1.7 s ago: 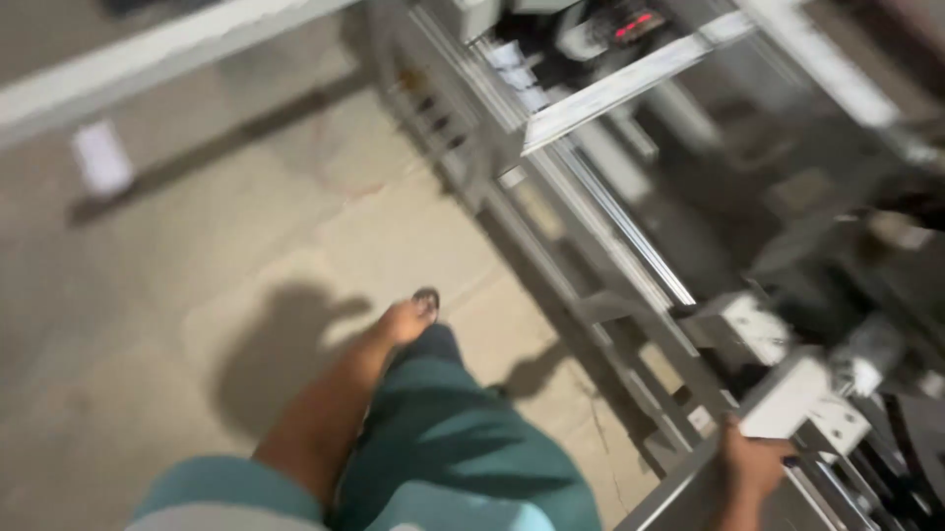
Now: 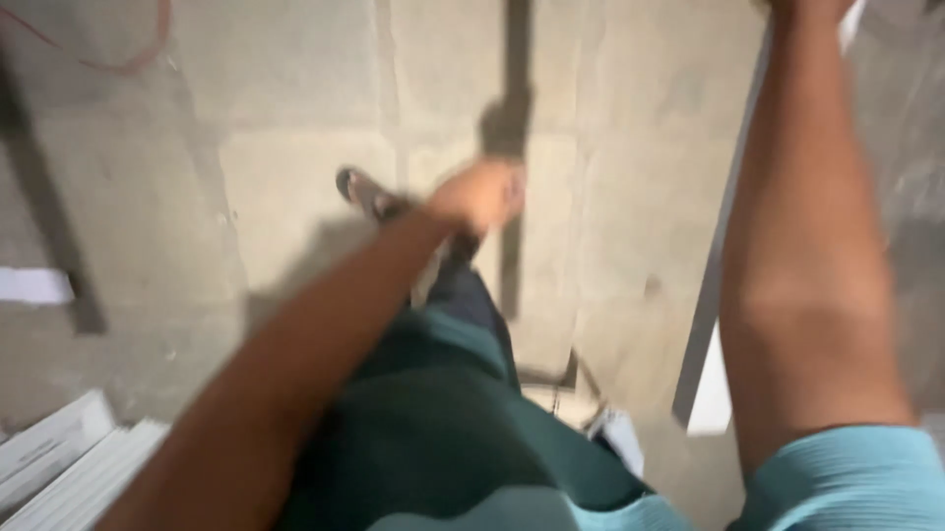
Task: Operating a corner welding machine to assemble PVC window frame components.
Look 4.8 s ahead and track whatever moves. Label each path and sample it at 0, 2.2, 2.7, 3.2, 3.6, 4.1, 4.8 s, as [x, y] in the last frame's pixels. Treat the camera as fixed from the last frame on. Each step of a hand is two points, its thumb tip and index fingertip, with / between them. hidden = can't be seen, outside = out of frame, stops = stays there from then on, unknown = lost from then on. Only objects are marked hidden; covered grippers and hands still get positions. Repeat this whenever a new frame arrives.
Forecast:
left hand: [519, 197]/[512, 192] outside outside unknown

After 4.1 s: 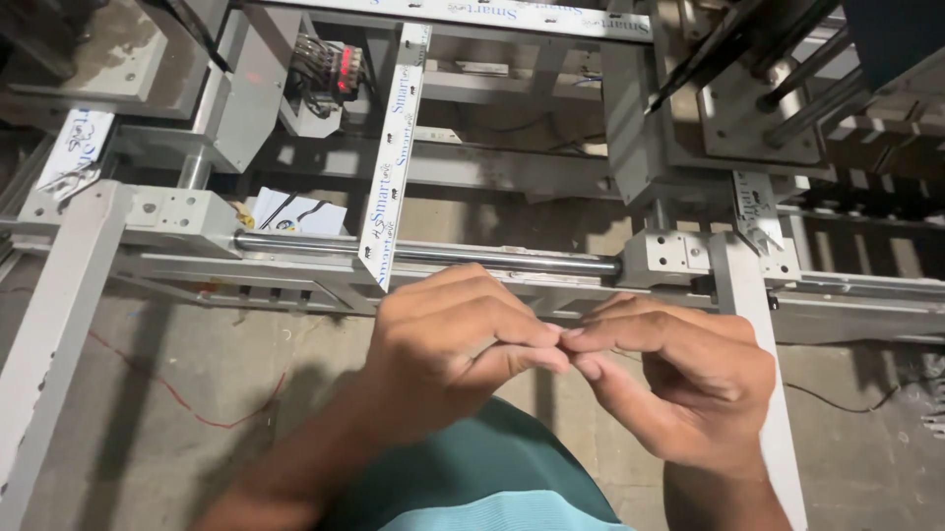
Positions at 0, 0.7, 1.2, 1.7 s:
left hand: [554, 355]/[543, 339] [549, 358]/[552, 351] [564, 402]/[560, 394] [556, 409]/[551, 401]
right hand: [582, 354]/[583, 332] [584, 353]/[598, 348] [590, 401]/[592, 397] [606, 422]/[598, 415]

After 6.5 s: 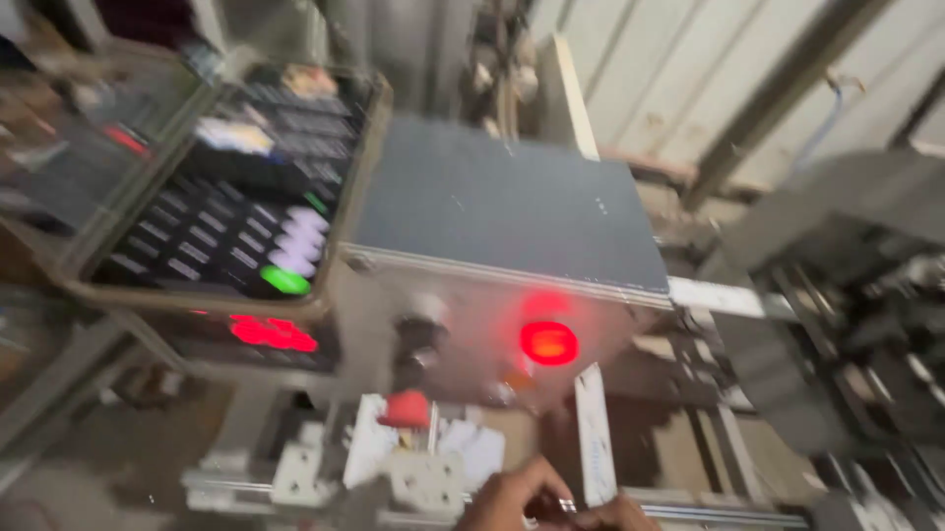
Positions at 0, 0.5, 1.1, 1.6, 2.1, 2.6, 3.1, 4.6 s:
left hand: [564, 518]/[556, 498] outside outside outside [598, 503]/[607, 513] [748, 511]/[801, 519] outside outside
right hand: [574, 516]/[554, 491] outside outside outside outside [743, 511]/[715, 483] outside outside

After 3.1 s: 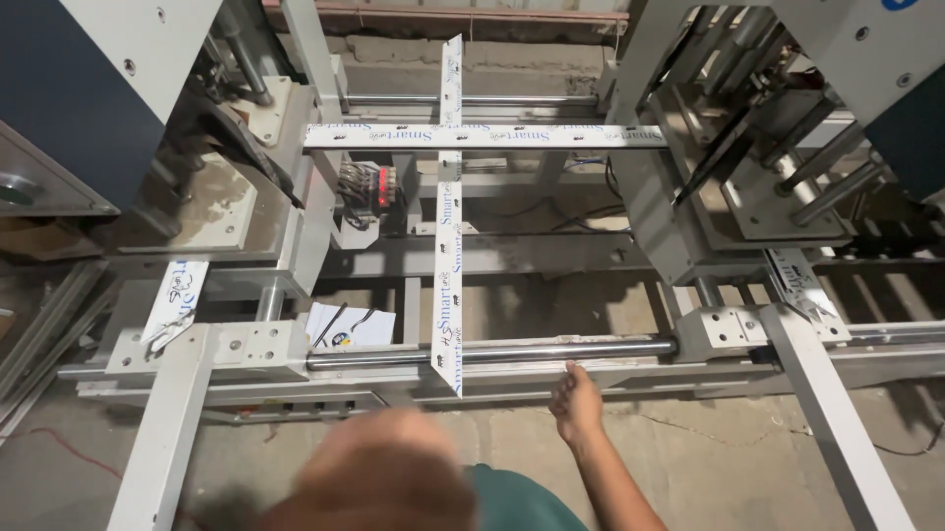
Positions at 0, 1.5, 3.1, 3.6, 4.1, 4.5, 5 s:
left hand: [443, 493]/[434, 515] outside unknown
right hand: [572, 365]/[576, 386] outside unknown

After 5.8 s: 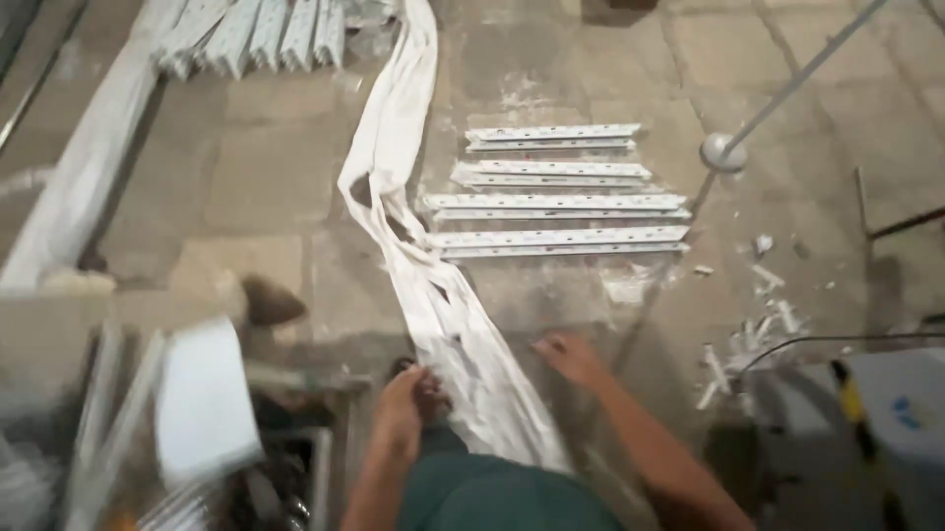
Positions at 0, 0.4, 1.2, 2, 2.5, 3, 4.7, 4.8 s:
bundle of short white PVC profiles: [552, 139] [552, 139] [552, 139] [552, 139] [552, 139] [552, 139] outside outside
left hand: [412, 370]/[430, 372] [360, 131]/[373, 142] outside outside [522, 27]/[519, 36] [550, 125]/[547, 128] outside outside
right hand: [544, 352]/[547, 348] [559, 410]/[568, 427] [433, 45]/[442, 55] [410, 69]/[408, 76] [509, 11]/[502, 24] [539, 134]/[537, 137] outside outside

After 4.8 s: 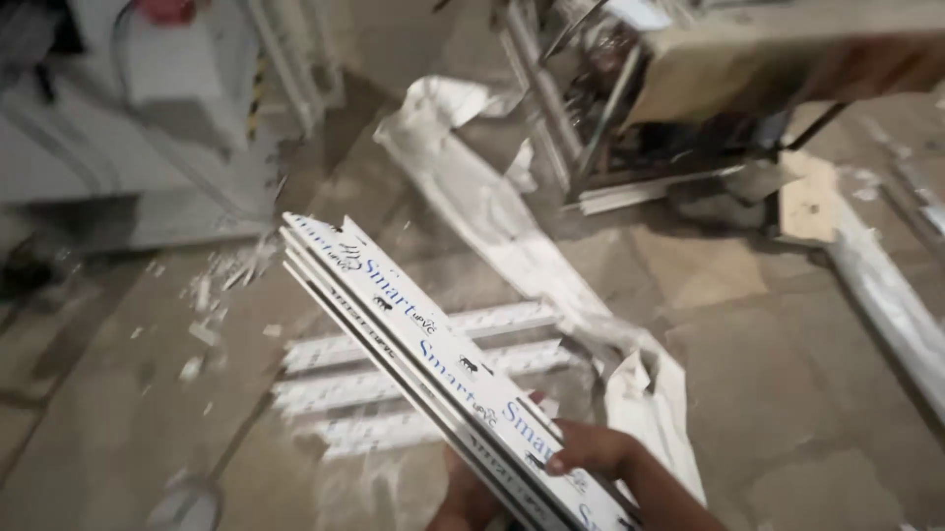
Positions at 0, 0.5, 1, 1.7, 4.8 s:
bundle of short white PVC profiles: [465, 383] [497, 273] [495, 156] outside outside
left hand: [519, 430]/[524, 406] [501, 288]/[544, 283] [491, 146]/[526, 155] outside outside
right hand: [555, 469]/[518, 441] [576, 280]/[553, 284] [541, 120]/[534, 137] outside unknown

